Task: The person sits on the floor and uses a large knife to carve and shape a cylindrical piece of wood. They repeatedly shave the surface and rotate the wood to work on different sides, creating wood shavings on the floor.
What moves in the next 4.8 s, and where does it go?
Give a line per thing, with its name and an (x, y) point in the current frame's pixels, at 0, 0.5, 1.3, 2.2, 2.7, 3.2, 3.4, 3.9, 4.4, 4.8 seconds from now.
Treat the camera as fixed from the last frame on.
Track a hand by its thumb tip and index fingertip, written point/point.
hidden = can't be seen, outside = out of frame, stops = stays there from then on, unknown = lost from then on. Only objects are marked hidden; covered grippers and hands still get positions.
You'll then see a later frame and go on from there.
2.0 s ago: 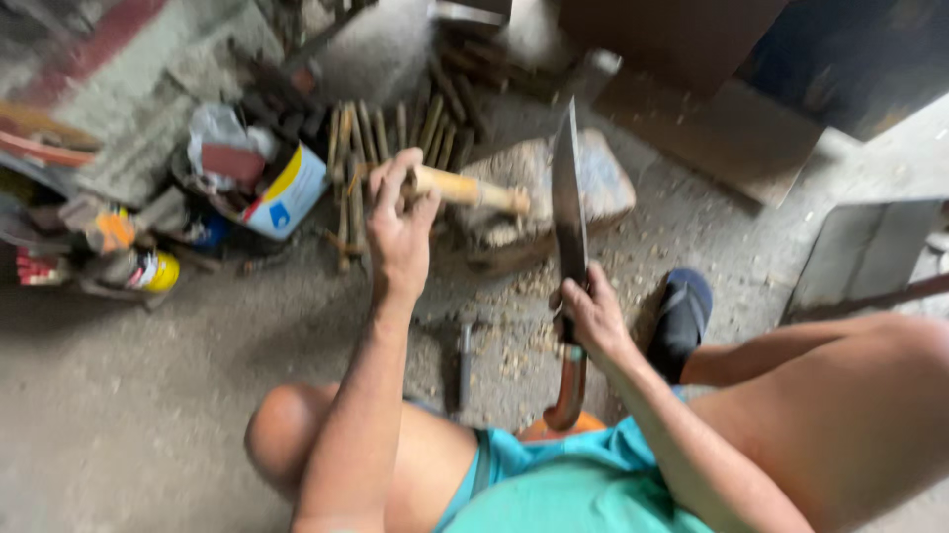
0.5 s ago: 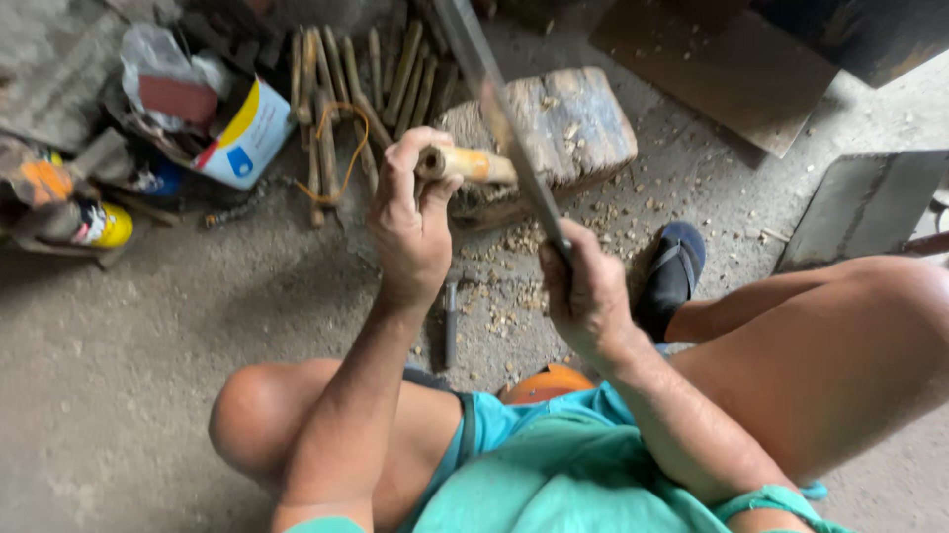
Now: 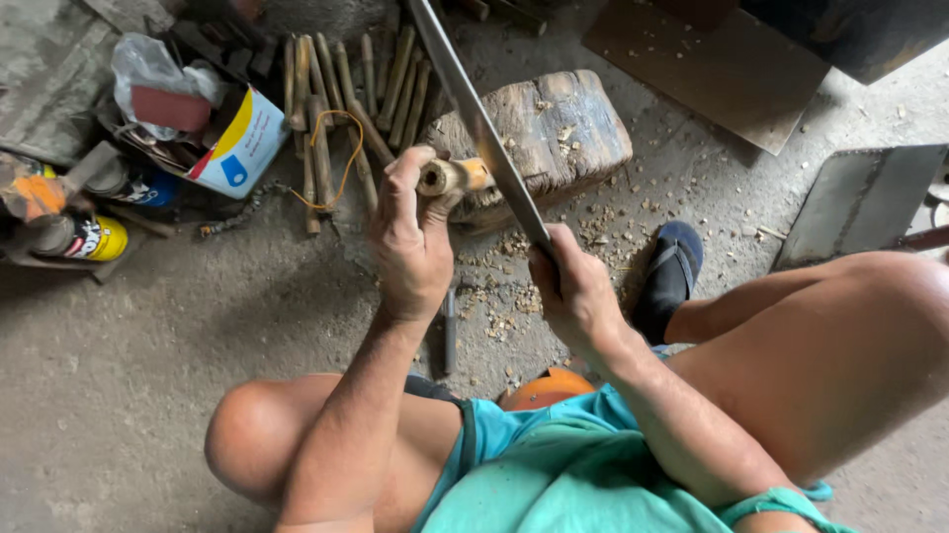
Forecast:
short cylindrical bamboo piece: (457, 175) (451, 170) (471, 186) (441, 152) (455, 150) (449, 153) (438, 152) (442, 154) (443, 142) (448, 137)
large knife with reddish curved handle: (519, 200) (520, 205) (524, 199) (526, 203) (503, 197) (506, 194) (509, 195) (515, 200) (526, 193) (514, 174)
left hand: (455, 180)/(428, 144) (456, 183)/(432, 146) (421, 229)/(432, 180) (464, 160)/(448, 130) (465, 141)/(436, 110) (460, 147)/(436, 119) (457, 149)/(430, 127) (457, 156)/(431, 125) (454, 145)/(430, 117) (450, 145)/(425, 116)
right hand: (539, 248)/(541, 235) (520, 250)/(520, 241) (532, 255)/(533, 253) (540, 258)/(543, 252) (518, 236)/(523, 230) (518, 235)/(522, 229) (522, 249)/(527, 241) (523, 255)/(525, 251) (528, 236)/(529, 232) (530, 215)/(537, 211)

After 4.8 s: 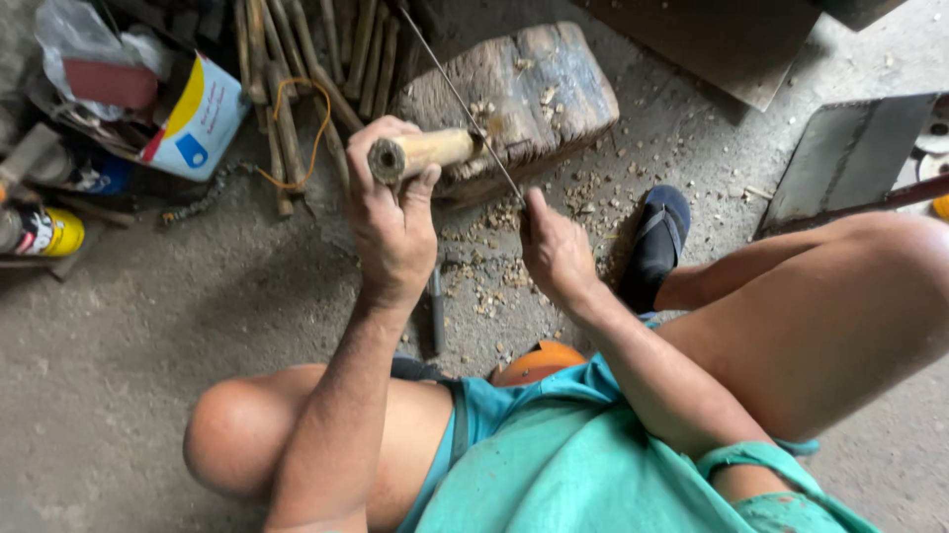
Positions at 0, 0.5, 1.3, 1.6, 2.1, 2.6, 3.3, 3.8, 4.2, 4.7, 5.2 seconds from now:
short cylindrical bamboo piece: (432, 150) (425, 225) (415, 158) (433, 163) (442, 177) (443, 177) (444, 181) (449, 175) (437, 174) stops
large knife with reddish curved handle: (503, 169) (508, 226) (493, 182) (503, 189) (511, 193) (498, 193) (499, 195) (529, 189) (511, 191) (524, 194) (527, 190)
left hand: (434, 158)/(403, 127) (425, 225)/(392, 193) (438, 170)/(399, 141) (449, 174)/(407, 143) (454, 192)/(419, 158) (456, 193)/(419, 161) (460, 193)/(428, 164) (462, 198)/(435, 165) (463, 185)/(418, 154) (470, 186)/(432, 148) (460, 191)/(418, 154)
right hand: (522, 212)/(529, 208) (528, 264)/(528, 262) (515, 237)/(521, 230) (513, 231)/(521, 227) (519, 234)/(527, 230) (515, 234)/(521, 229) (515, 239)/(521, 234) (540, 252)/(542, 239) (512, 244)/(510, 237) (525, 238)/(523, 237) (537, 253)/(540, 244)

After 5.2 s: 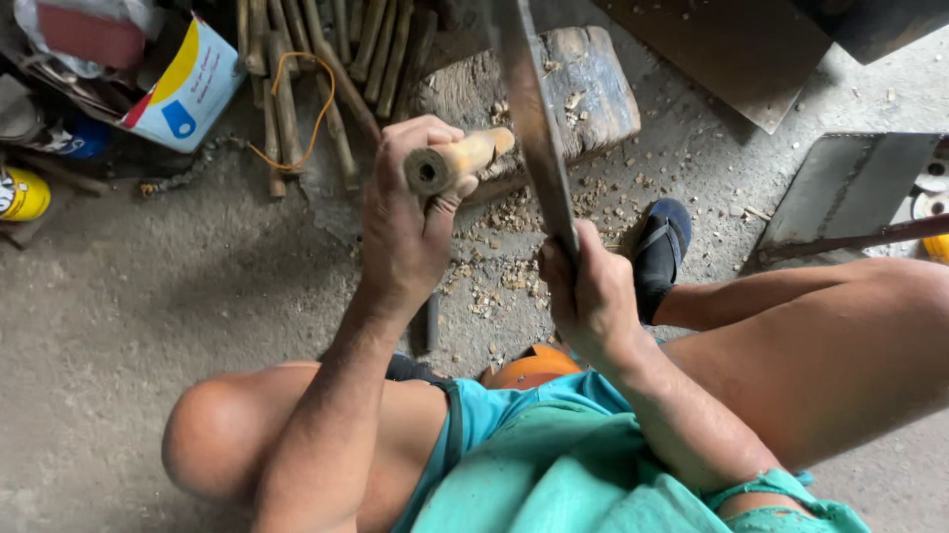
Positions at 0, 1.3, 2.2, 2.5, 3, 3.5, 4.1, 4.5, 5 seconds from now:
short cylindrical bamboo piece: (464, 155) (481, 139) (463, 146) (470, 140) (467, 170) (467, 171) (486, 176) (472, 160) (461, 154)
large knife with reddish curved handle: (549, 178) (551, 160) (526, 162) (582, 161) (530, 172) (508, 173) (523, 170) (533, 164) (527, 173)
left hand: (483, 175)/(445, 131) (480, 174)/(480, 132) (481, 158)/(456, 119) (480, 165)/(450, 129) (495, 184)/(451, 152) (485, 182)/(459, 146) (489, 191)/(485, 157) (493, 181)/(459, 151) (471, 172)/(442, 143)
right hand: (553, 245)/(557, 235) (549, 216)/(551, 213) (532, 212)/(533, 210) (570, 230)/(567, 216) (527, 224)/(524, 223) (525, 227)/(529, 221) (534, 220)/(539, 214) (538, 224)/(533, 224) (522, 236)/(520, 237)

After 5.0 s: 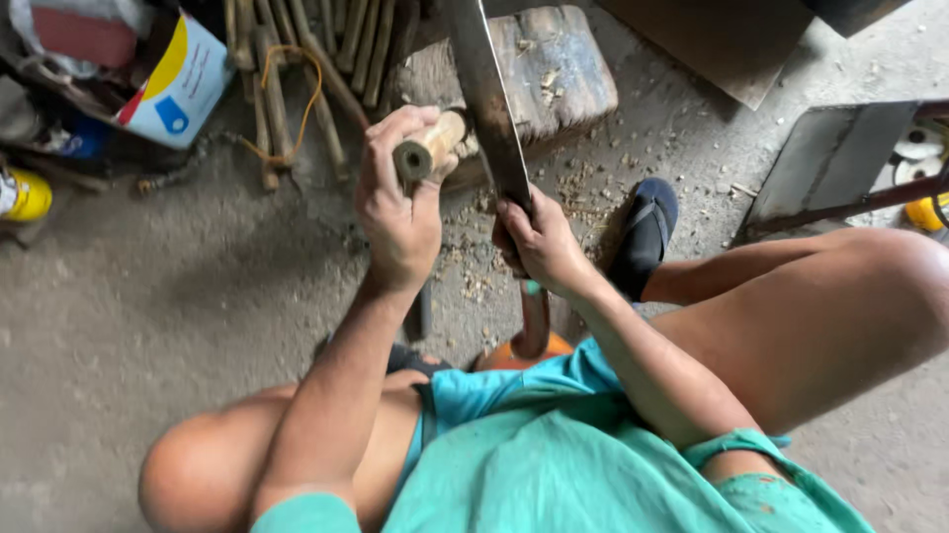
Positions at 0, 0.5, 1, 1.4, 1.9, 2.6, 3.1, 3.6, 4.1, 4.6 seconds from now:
short cylindrical bamboo piece: (437, 139) (451, 159) (478, 131) (438, 133) (437, 149) (449, 146) (460, 148) (457, 143) (449, 139) (464, 138)
large knife with reddish curved handle: (506, 163) (496, 166) (535, 151) (504, 157) (501, 162) (509, 159) (504, 160) (523, 184) (502, 156) (516, 157)
left hand: (448, 157)/(418, 128) (469, 175)/(444, 142) (463, 169)/(470, 135) (463, 143)/(422, 112) (460, 163)/(426, 129) (475, 157)/(437, 133) (486, 162)/(449, 134) (472, 176)/(456, 135) (463, 161)/(446, 120) (454, 175)/(457, 145)
right hand: (505, 224)/(503, 225) (506, 211)/(506, 203) (536, 212)/(535, 208) (518, 210)/(520, 198) (501, 213)/(503, 212) (510, 210)/(509, 211) (506, 201)/(506, 197) (518, 210)/(514, 218) (509, 208)/(517, 201) (513, 202)/(519, 194)

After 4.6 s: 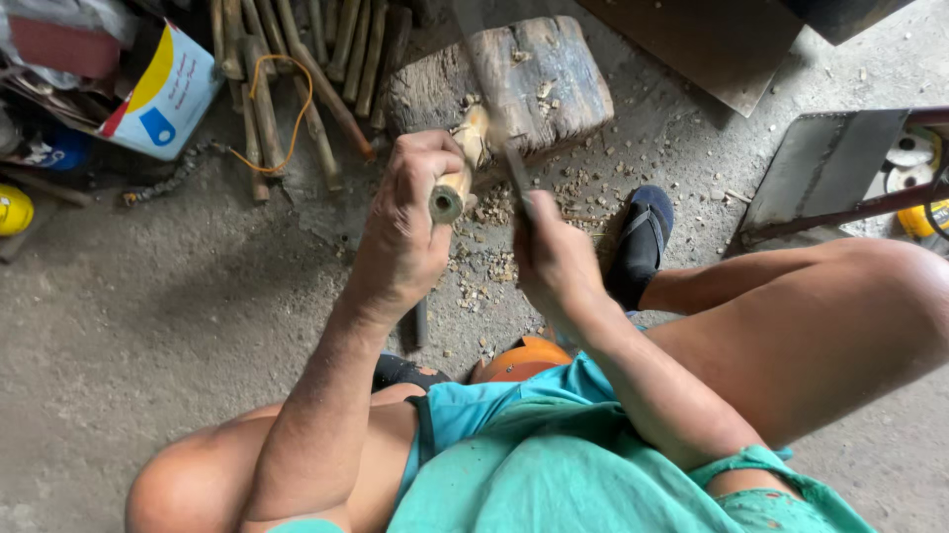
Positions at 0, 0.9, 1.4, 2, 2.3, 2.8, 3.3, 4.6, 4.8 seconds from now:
short cylindrical bamboo piece: (463, 160) (436, 119) (449, 112) (432, 134) (425, 121) (432, 121) (430, 130) (439, 146) (430, 139)
large knife with reddish curved handle: (516, 172) (549, 176) (526, 163) (481, 171) (515, 162) (538, 154) (509, 167) (485, 177) (496, 173)
left hand: (453, 196)/(456, 169) (439, 129)/(448, 109) (446, 106)/(412, 58) (430, 131)/(392, 88) (427, 132)/(383, 91) (437, 136)/(392, 100) (437, 143)/(392, 112) (445, 156)/(413, 109) (442, 155)/(409, 111)
right hand: (513, 217)/(520, 209) (551, 245)/(544, 237) (537, 229)/(535, 213) (497, 218)/(498, 211) (525, 223)/(525, 213) (533, 220)/(533, 207) (517, 225)/(516, 214) (504, 228)/(513, 220) (517, 239)/(520, 231)

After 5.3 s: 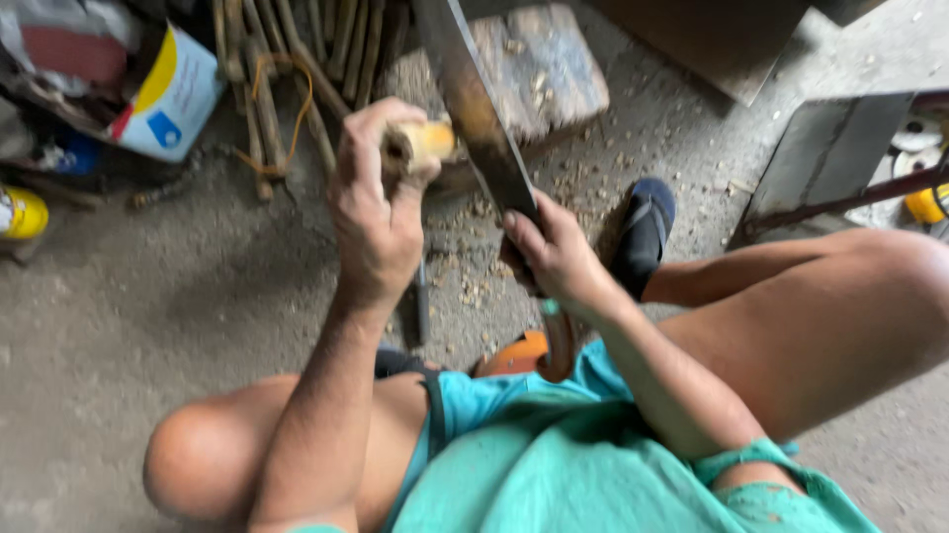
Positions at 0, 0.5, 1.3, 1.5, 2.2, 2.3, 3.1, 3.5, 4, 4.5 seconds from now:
short cylindrical bamboo piece: (427, 142) (429, 149) (446, 140) (439, 141) (450, 132) (451, 127) (436, 138) (430, 121) (446, 124) (439, 126)
large knife with reddish curved handle: (504, 178) (499, 170) (506, 168) (504, 163) (537, 156) (586, 155) (504, 162) (546, 153) (526, 156) (517, 157)
left hand: (437, 156)/(405, 116) (450, 161)/(420, 117) (443, 153)/(423, 124) (455, 158)/(419, 120) (461, 144)/(423, 109) (463, 147)/(421, 108) (454, 144)/(416, 107) (432, 139)/(396, 96) (460, 135)/(420, 97) (462, 134)/(420, 99)
right hand: (509, 228)/(505, 226) (498, 222)/(503, 224) (514, 216)/(518, 216) (509, 220)/(511, 219) (546, 215)/(547, 215) (533, 237)/(538, 234) (501, 213)/(508, 211) (539, 226)/(540, 210) (529, 219)/(531, 218) (515, 214)/(513, 213)

